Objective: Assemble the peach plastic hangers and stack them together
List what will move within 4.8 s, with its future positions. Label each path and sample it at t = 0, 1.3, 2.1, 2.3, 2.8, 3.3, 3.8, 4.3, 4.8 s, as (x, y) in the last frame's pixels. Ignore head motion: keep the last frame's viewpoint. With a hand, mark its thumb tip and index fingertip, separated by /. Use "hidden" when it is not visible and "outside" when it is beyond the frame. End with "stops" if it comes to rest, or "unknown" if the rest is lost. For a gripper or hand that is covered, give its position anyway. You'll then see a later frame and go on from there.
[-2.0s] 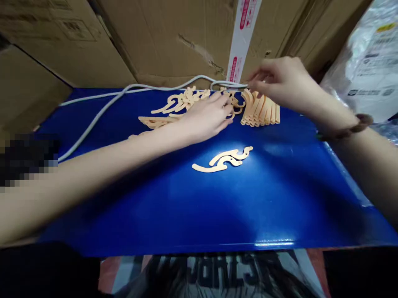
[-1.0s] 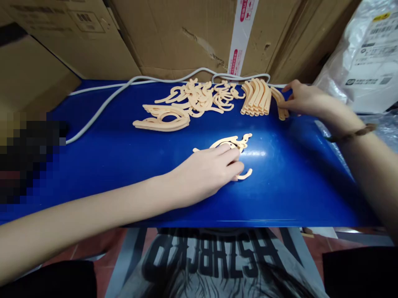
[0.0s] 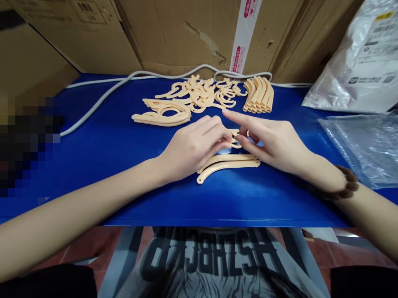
peach plastic hanger hook: (235, 141) (232, 115) (246, 104) (261, 101) (251, 101) (253, 105) (257, 104) (255, 103) (250, 108)
peach curved hanger arm: (228, 165) (239, 163) (259, 157) (269, 153) (222, 145) (214, 128) (220, 121) (222, 128) (194, 132)
left hand: (228, 139)/(226, 145) (235, 166)/(226, 163) (242, 150)/(228, 147) (254, 144)/(234, 144) (244, 112)/(235, 133) (221, 123)/(214, 131) (222, 124)/(219, 126) (224, 131)/(222, 133) (223, 138)/(224, 135)
right hand: (238, 137)/(223, 124) (225, 130)/(237, 135) (231, 117)/(241, 122) (235, 117)/(242, 118) (229, 125)/(237, 117) (235, 119)/(243, 105) (237, 115)/(255, 113) (241, 117)/(246, 106) (239, 127)/(239, 104)

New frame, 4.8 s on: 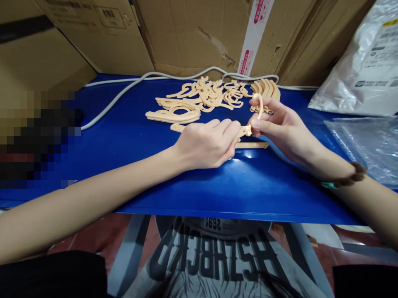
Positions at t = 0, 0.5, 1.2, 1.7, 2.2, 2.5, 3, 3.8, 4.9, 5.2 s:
peach plastic hanger hook: (260, 108) (263, 107) (263, 108) (264, 107) (247, 78) (222, 92) (220, 91) (242, 104) (238, 107) (239, 109)
peach curved hanger arm: (205, 130) (206, 133) (208, 134) (207, 135) (215, 130) (209, 142) (205, 144) (211, 149) (207, 145) (207, 146)
left hand: (233, 136)/(232, 133) (232, 142)/(231, 139) (235, 140)/(243, 131) (234, 139)/(242, 131) (240, 126)/(234, 132) (234, 117)/(236, 125) (227, 114)/(235, 119) (240, 126)/(249, 135) (235, 123)/(241, 134) (235, 127)/(239, 138)
right hand: (250, 125)/(249, 104) (247, 130)/(252, 100) (248, 129)/(246, 98) (248, 127)/(246, 95) (238, 142)/(234, 112) (234, 148)/(233, 147) (235, 142)/(233, 144) (232, 147)/(243, 153) (234, 144)/(231, 132) (236, 143)/(238, 138)

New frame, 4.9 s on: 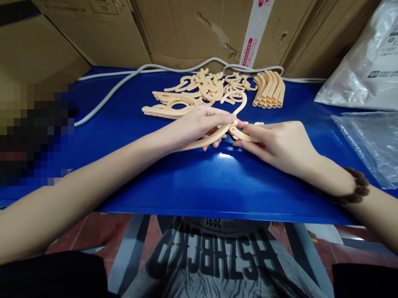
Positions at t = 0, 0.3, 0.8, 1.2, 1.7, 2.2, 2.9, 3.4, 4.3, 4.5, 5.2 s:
peach plastic hanger hook: (241, 100) (242, 103) (242, 103) (242, 102) (243, 101) (244, 101) (244, 102) (244, 103) (235, 86) (239, 88) (240, 98)
peach curved hanger arm: (207, 142) (207, 143) (207, 143) (207, 143) (208, 144) (212, 142) (213, 143) (217, 143) (213, 135) (213, 138) (208, 142)
left hand: (236, 118)/(244, 130) (236, 122)/(241, 134) (237, 123)/(241, 137) (238, 125)/(244, 136) (238, 126)/(245, 134) (238, 128)/(239, 141) (238, 128)/(237, 141) (239, 129)/(244, 140) (237, 109)/(238, 121) (239, 114)/(242, 121) (237, 118)/(246, 124)
right hand: (236, 140)/(233, 128) (238, 139)/(240, 134) (238, 139)/(238, 135) (238, 140)/(235, 132) (237, 141)/(238, 136) (238, 142)/(236, 138) (236, 143)/(235, 134) (235, 144)/(236, 132) (239, 134)/(249, 141) stops

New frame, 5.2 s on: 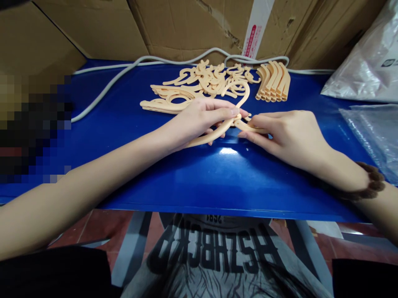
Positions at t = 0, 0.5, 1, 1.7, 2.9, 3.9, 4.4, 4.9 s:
peach plastic hanger hook: (243, 90) (243, 95) (243, 99) (246, 104) (245, 102) (249, 90) stops
peach curved hanger arm: (210, 137) (209, 140) (209, 142) (216, 145) (211, 145) (218, 141) (217, 143) (223, 137)
left hand: (240, 112)/(249, 119) (239, 117)/(249, 124) (239, 122)/(245, 128) (241, 129)/(239, 140) (244, 128)/(242, 138) (245, 122)/(249, 129) (247, 120)/(254, 126) (247, 119)/(241, 139)
right hand: (241, 130)/(252, 137) (239, 132)/(249, 134) (239, 135)/(247, 135) (239, 141)/(243, 133) (245, 137)/(248, 137) unknown

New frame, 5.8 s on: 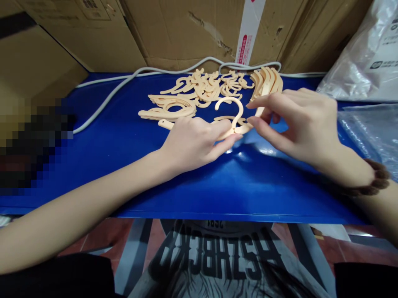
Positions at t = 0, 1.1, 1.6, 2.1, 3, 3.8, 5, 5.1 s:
peach plastic hanger hook: (236, 108) (240, 137) (243, 138) (237, 147) (232, 150) (231, 153) (236, 153) (236, 153)
peach curved hanger arm: (196, 132) (213, 142) (216, 141) (226, 155) (220, 163) (232, 168) (239, 169) (239, 169)
peach curved hanger arm: (256, 118) (253, 140) (249, 138) (243, 148) (242, 150) (238, 142) (237, 132) (237, 133)
peach notched hanger extension: (236, 119) (236, 119) (236, 119) (236, 119) (236, 119) (236, 119) (250, 116) (253, 113)
left hand: (237, 134)/(223, 139) (227, 153)/(230, 160) (224, 146)/(234, 156) (219, 147)/(229, 166) (226, 142)/(229, 149) (227, 147)/(225, 147) (232, 151)/(225, 140) (233, 151)/(224, 139)
right hand: (252, 115)/(247, 113) (245, 125)/(236, 114) (246, 127)/(238, 127) (245, 139)/(243, 142) (239, 155)/(244, 155) (251, 122)/(251, 117) (251, 115)/(248, 114) (250, 112)/(253, 113)

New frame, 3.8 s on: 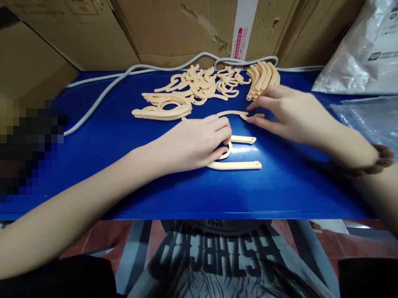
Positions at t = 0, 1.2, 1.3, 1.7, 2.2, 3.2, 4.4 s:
peach plastic hanger hook: (228, 150) (234, 150) (233, 150) (234, 150) (231, 149) (227, 141) (222, 141)
peach curved hanger arm: (230, 166) (237, 166) (237, 166) (237, 167) (235, 168) (233, 155) (230, 149)
peach curved hanger arm: (235, 139) (234, 129) (234, 129) (234, 127) (232, 132) (225, 124) (224, 123)
peach notched hanger extension: (241, 114) (247, 111) (250, 108) (282, 82) (259, 101) (241, 122) (253, 120)
left hand: (225, 144)/(222, 144) (230, 148)/(222, 137) (230, 148)/(222, 137) (228, 147)/(221, 134) (212, 131)/(220, 131) (209, 127)/(222, 120) (210, 131)/(221, 125)
right hand: (248, 118)/(248, 113) (248, 110)/(245, 110) (246, 107)/(250, 109) (277, 69)/(291, 80) (244, 108)/(251, 111) (234, 128)/(224, 112) (235, 125)/(233, 116)

